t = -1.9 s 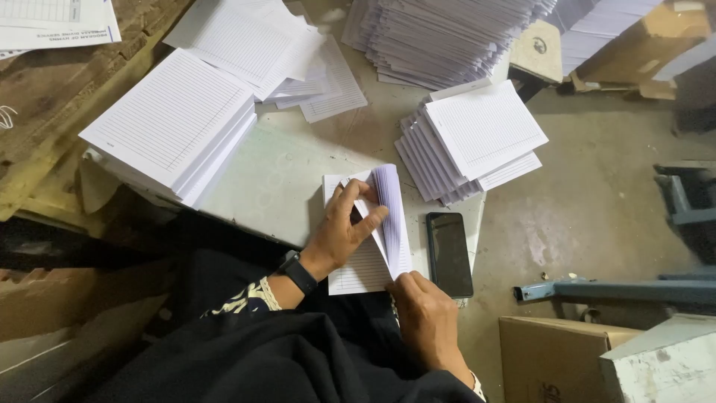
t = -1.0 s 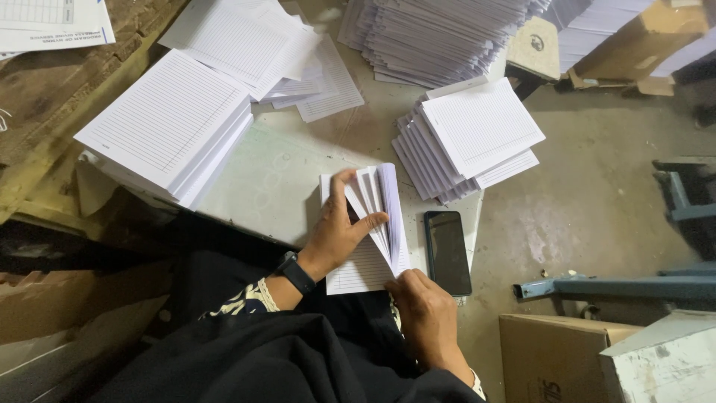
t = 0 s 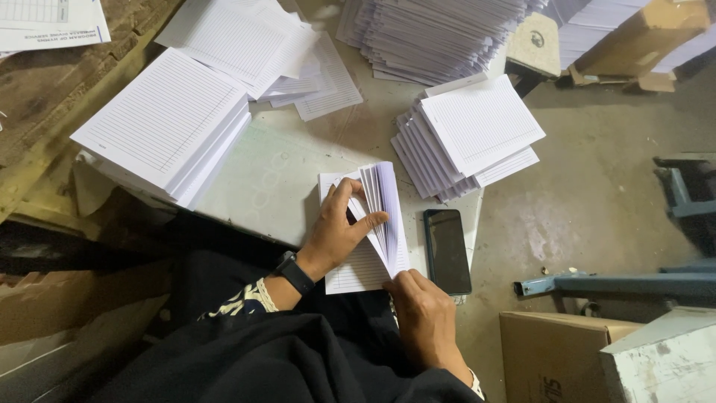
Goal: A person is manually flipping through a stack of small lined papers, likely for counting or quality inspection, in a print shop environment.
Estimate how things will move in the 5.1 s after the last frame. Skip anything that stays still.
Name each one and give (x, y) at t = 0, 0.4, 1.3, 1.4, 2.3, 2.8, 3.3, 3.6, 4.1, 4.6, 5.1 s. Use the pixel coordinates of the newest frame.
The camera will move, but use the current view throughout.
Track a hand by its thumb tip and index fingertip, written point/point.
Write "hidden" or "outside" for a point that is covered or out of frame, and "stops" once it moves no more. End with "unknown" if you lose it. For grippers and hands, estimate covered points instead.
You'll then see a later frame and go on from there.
left hand: (385, 215)/(364, 195) (373, 207)/(370, 201) (378, 210)/(355, 181) (365, 211)/(357, 170) (383, 211)/(364, 198) (386, 214)/(365, 193) (384, 212)/(364, 195) (381, 209)/(363, 193) (359, 209)/(370, 181) (385, 215)/(363, 199) (382, 213)/(362, 197)

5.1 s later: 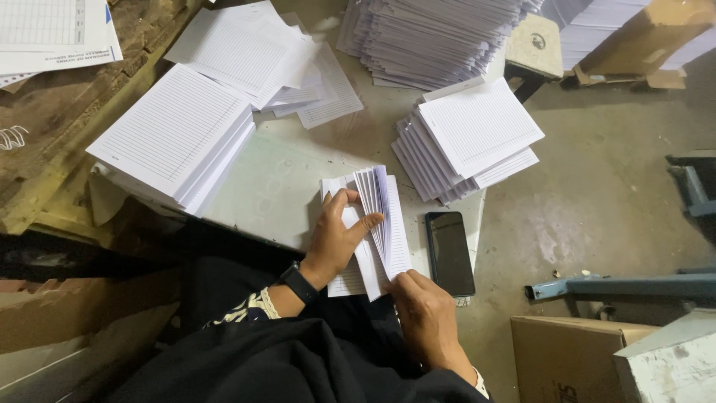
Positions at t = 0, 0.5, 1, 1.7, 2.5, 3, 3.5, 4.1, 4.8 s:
left hand: (381, 216)/(362, 201) (363, 210)/(368, 199) (382, 217)/(364, 201) (362, 212)/(349, 183) (383, 217)/(364, 208) (365, 212)/(353, 200) (384, 218)/(366, 208) stops

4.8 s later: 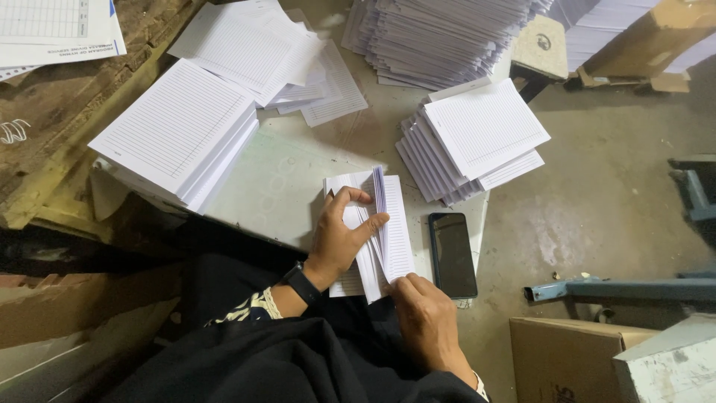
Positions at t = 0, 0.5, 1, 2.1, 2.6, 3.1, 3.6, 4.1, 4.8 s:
left hand: (385, 216)/(369, 203) (384, 215)/(368, 202) (368, 215)/(355, 180) (387, 218)/(369, 202) (373, 216)/(365, 185) (392, 221)/(371, 209) (387, 218)/(370, 208) (372, 216)/(361, 186) (381, 216)/(370, 206)

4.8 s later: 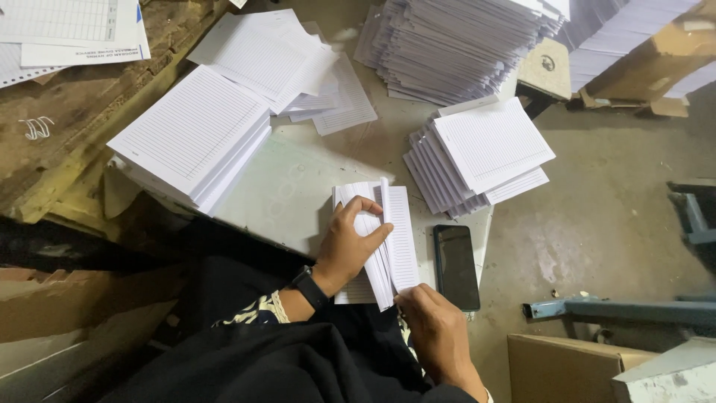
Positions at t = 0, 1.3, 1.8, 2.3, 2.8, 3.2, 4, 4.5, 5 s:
left hand: (389, 226)/(379, 215) (397, 229)/(381, 217) (383, 219)/(376, 222) (374, 220)/(381, 214) (396, 227)/(381, 215) stops

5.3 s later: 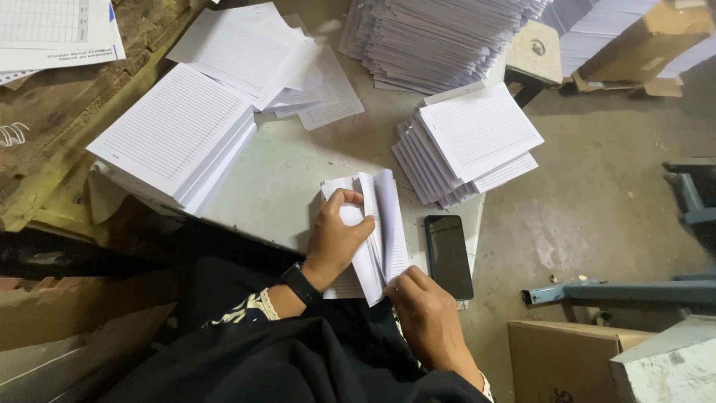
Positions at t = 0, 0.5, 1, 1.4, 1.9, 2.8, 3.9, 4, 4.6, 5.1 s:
left hand: (368, 218)/(362, 205) (365, 218)/(370, 197) (383, 222)/(365, 200) (381, 220)/(364, 199) (373, 218)/(362, 201) (388, 223)/(362, 198) (366, 219)/(368, 189) (365, 218)/(370, 196) (386, 225)/(367, 197) (382, 223)/(366, 198)

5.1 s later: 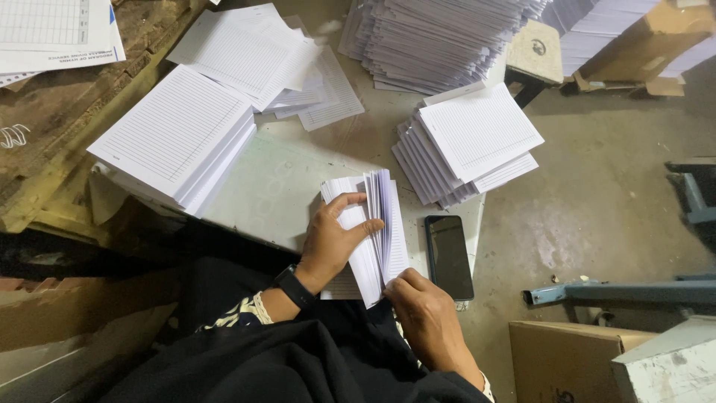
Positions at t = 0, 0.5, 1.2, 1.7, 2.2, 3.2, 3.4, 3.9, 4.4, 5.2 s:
left hand: (382, 223)/(366, 199) (370, 221)/(360, 194) (383, 221)/(367, 197) (382, 225)/(366, 198) (381, 226)/(366, 198) (374, 216)/(366, 219) (361, 215)/(356, 217) (340, 217)/(332, 210) (380, 226)/(359, 201) (375, 225)/(355, 203)

